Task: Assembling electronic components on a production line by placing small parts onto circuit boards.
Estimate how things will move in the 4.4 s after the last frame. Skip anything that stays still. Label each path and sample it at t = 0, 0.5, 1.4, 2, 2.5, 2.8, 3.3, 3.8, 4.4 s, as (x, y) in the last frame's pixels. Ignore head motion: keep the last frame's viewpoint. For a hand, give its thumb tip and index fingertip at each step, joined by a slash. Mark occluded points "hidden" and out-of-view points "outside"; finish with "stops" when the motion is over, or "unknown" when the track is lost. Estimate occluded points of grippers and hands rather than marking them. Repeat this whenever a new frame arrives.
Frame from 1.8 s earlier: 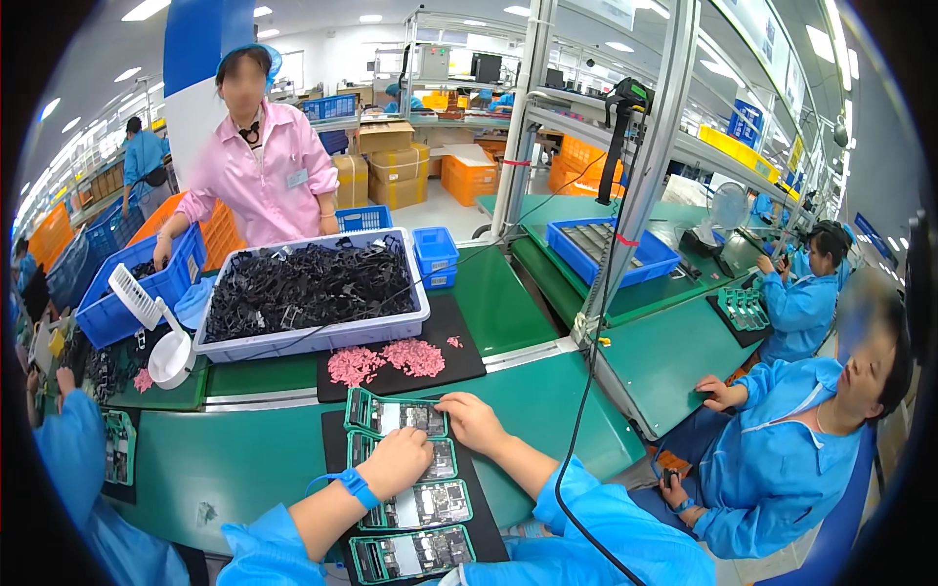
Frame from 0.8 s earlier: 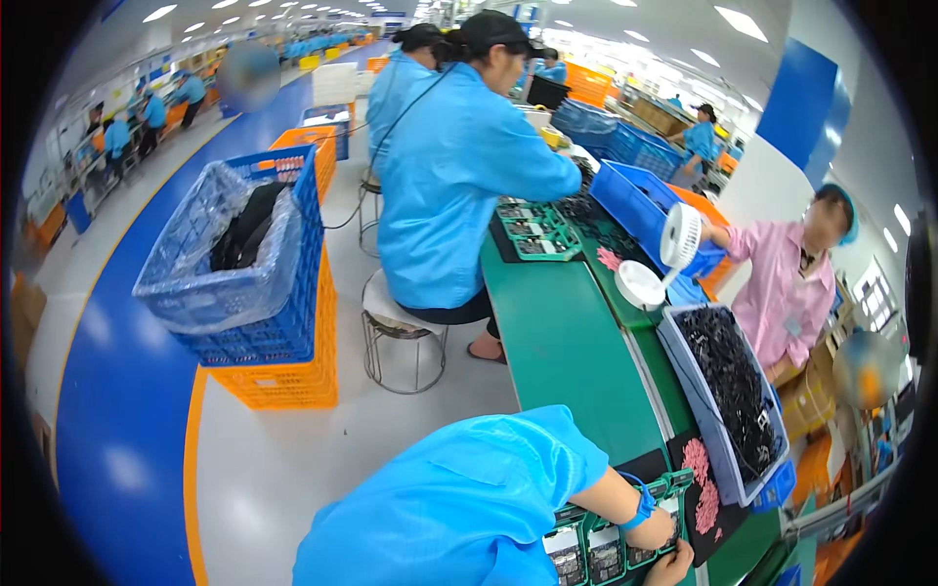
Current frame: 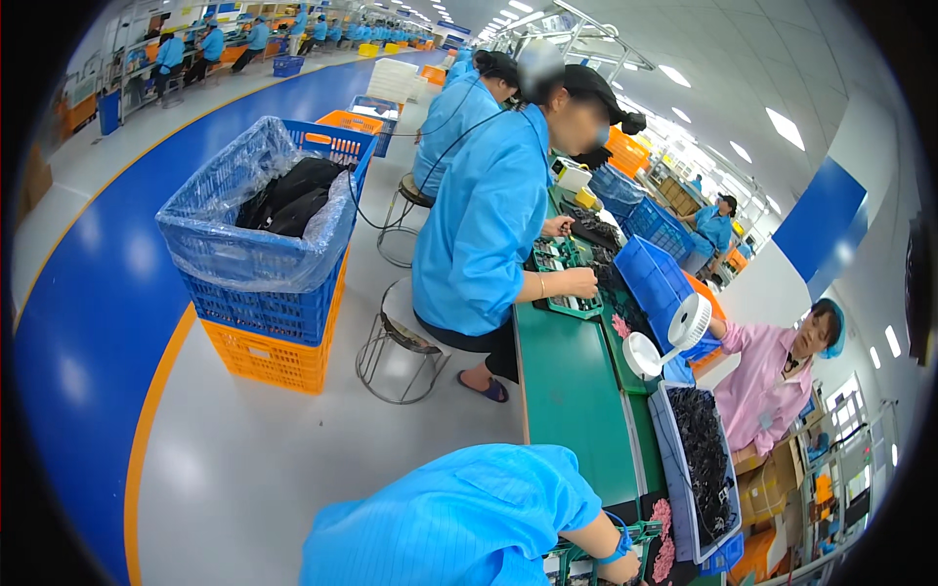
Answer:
black tray with four green-framed phones: (594, 557) (594, 557) (594, 557) (594, 557) (594, 557) (594, 557) (594, 557) (594, 557) outside
left hand: (594, 584)/(616, 584) (651, 569)/(655, 562) (670, 575)/(671, 573) (664, 581)/(666, 580) (664, 577)/(663, 575) (669, 583)/(667, 582) outside (660, 539)/(656, 535) (634, 539)/(632, 536)
right hand: outside/(646, 578) outside outside outside outside outside outside outside outside

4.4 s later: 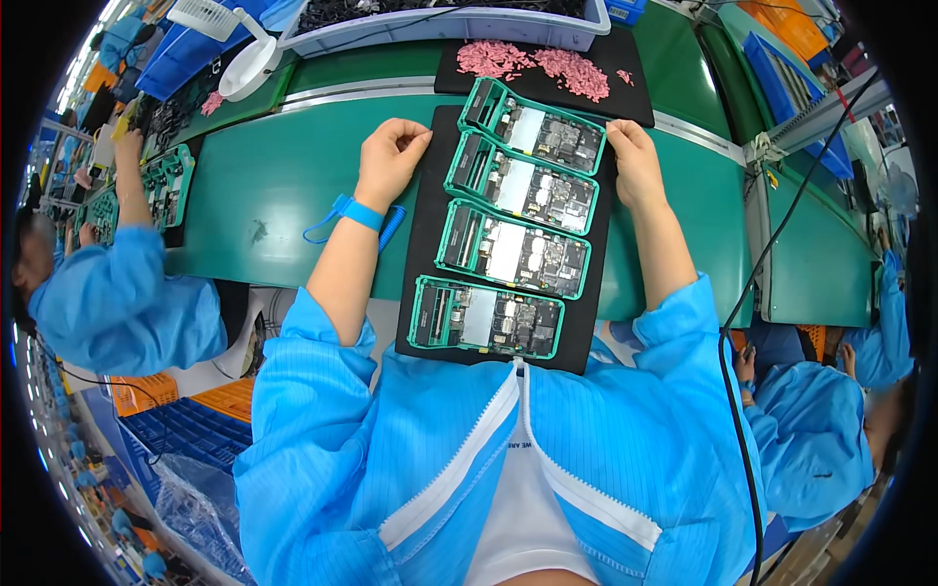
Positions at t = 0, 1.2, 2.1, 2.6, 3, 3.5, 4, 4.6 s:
black tray with four green-framed phones: (513, 227) (653, 242) (630, 240) stops
black tray with four green-framed phones: (166, 190) (166, 190) (166, 190) (166, 190) (166, 190) (262, 190) (254, 204) (309, 238)
left hand: (426, 137)/(423, 136) (318, 155)/(316, 158) (318, 180)/(314, 181) (258, 274)/(246, 272) (262, 265)/(260, 262) (210, 191)/(213, 192) (219, 205)/(222, 207) (270, 299)/(278, 298)
right hand: (608, 123)/(602, 126) (741, 332)/(739, 331) (680, 379)/(681, 378) (420, 189)/(421, 186) (464, 175)/(467, 175) (399, 176)/(404, 172) (316, 151)/(323, 152) (411, 135)/(415, 135)

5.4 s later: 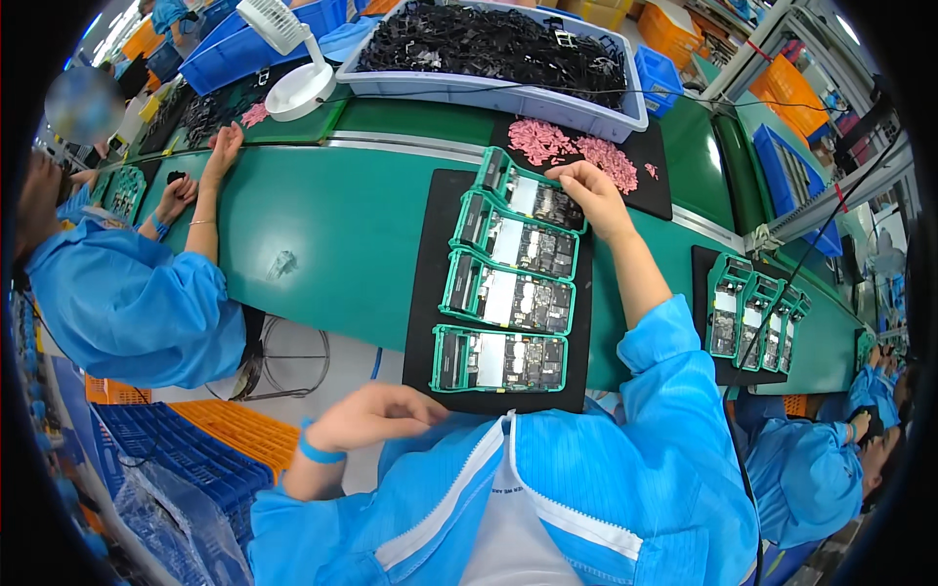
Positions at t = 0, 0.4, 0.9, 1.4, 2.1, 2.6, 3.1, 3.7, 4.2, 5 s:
left hand: (424, 429)/(427, 426) (382, 291)/(380, 280) (502, 203)/(501, 196) (543, 231)/(540, 230) (543, 236)/(539, 235) (534, 240)/(535, 236) (533, 245)/(545, 238) (570, 156)/(569, 151) (583, 169)/(580, 166) (583, 172)/(578, 169)
right hand: (562, 180)/(558, 181) (573, 196)/(573, 192) (576, 197)/(572, 196) (585, 214)/(571, 199) (582, 218)/(570, 200) (596, 199)/(590, 189) (602, 178)/(605, 176) (605, 210)/(607, 212) (586, 249)/(588, 250) (587, 247)/(589, 246)

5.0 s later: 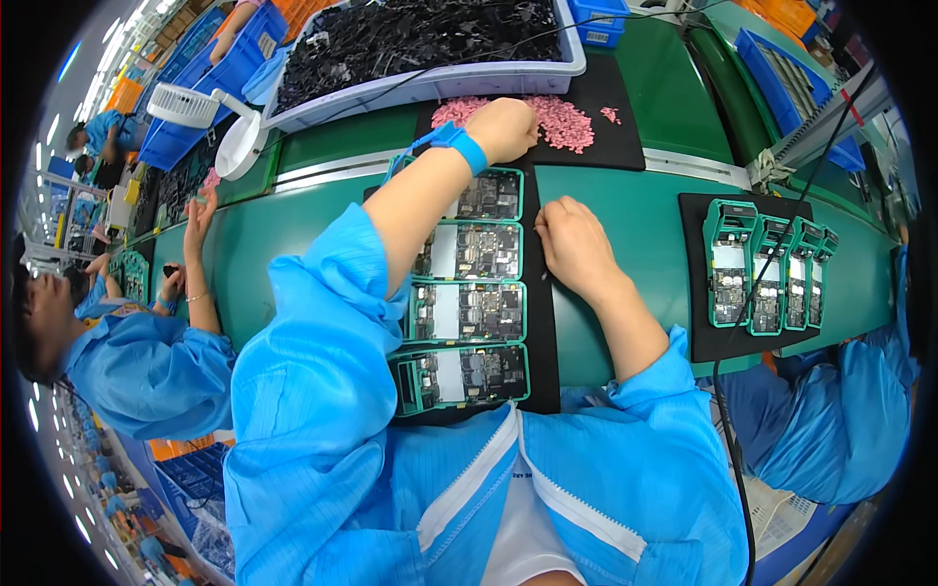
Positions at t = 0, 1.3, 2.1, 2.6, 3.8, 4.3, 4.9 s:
black tray with four green-framed phones: (466, 290) (466, 290) (479, 279) (525, 289) (627, 268) stops
left hand: (529, 140)/(525, 138) (387, 170)/(383, 169) (369, 191)/(368, 187) (331, 219)/(332, 216) (425, 134)/(422, 134) (427, 143)/(423, 144) (461, 212)/(462, 204)
right hand: (545, 227)/(548, 225) (559, 195)/(564, 195) (546, 158)/(545, 160) (658, 255)/(657, 254) (462, 146)/(466, 140) (452, 147)/(452, 139) (617, 347)/(619, 340)

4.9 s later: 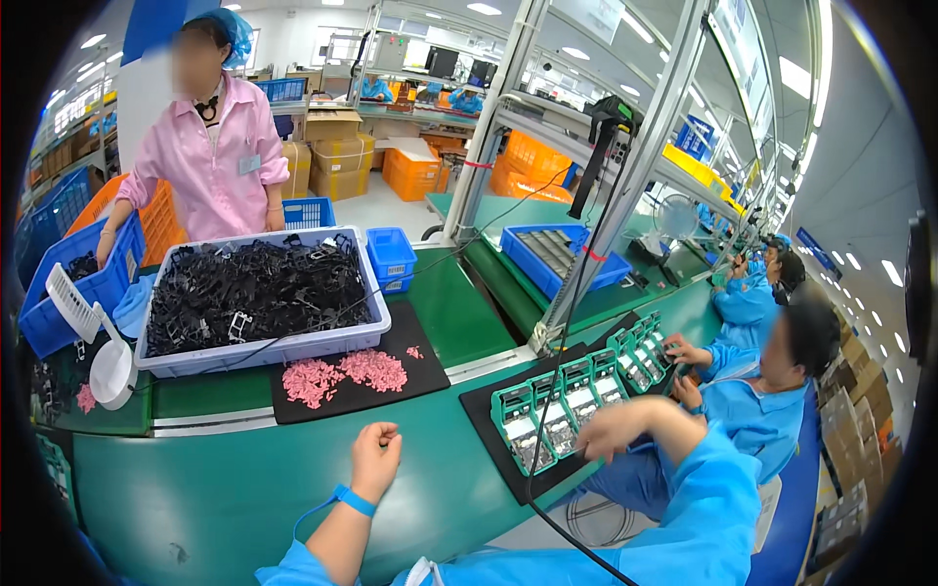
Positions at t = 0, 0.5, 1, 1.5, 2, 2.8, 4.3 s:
black waist pouch with straps: (616, 116) (608, 107) (601, 111) (584, 93) (595, 83) (510, 148) (589, 354)
left hand: (397, 439)/(393, 432) (400, 444)/(396, 438) (406, 448)/(403, 443) (408, 444)/(405, 438) (409, 442)/(406, 437) (398, 315)/(454, 275) (500, 421)/(483, 354)
right hand: (590, 450)/(582, 451) (596, 95)/(623, 81) (599, 114)/(644, 102) (600, 88)/(644, 88) (602, 65)/(649, 69) (636, 137)/(622, 96) (679, 398)/(654, 263)

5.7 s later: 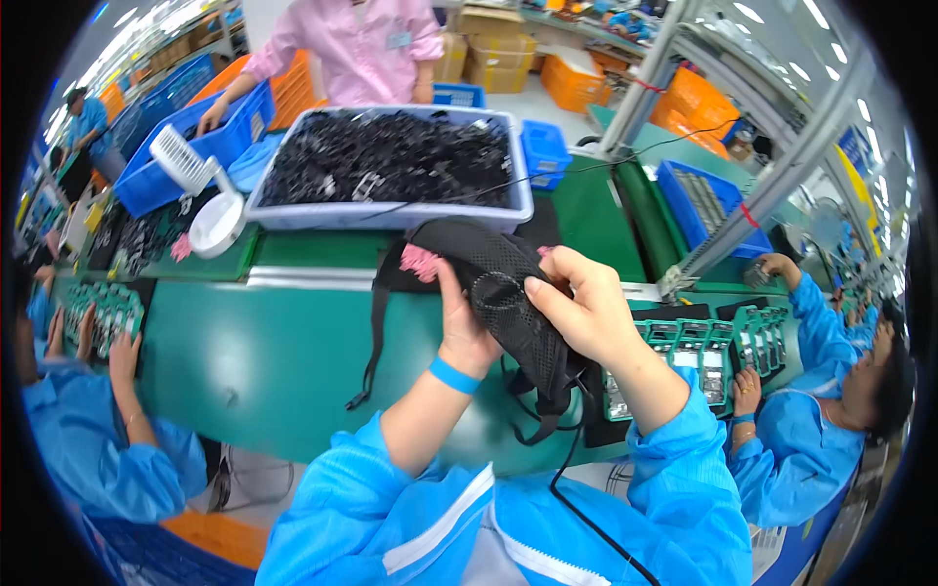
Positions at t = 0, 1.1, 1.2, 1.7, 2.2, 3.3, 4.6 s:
black tray with four green-framed phones: (103, 319) (103, 319) (103, 319) (103, 319) (103, 319) (103, 319) (289, 463)
black waist pouch with straps: (506, 300) (781, 54) (784, 61) (777, 65) (759, 52) hidden hidden
left hand: (427, 263)/(508, 246) (559, 357)/(562, 342) (559, 357)/(563, 341) (565, 359)/(565, 344) (569, 356)/(570, 340) (566, 390)/(569, 367) (256, 445)/(241, 426)
right hand: (529, 287)/(543, 289) (807, 39)/(811, 48) (811, 48)/(816, 56) (800, 48)/(814, 64) (754, 63)/(778, 22) (794, 184)/(804, 157) (433, 308)/(432, 317)

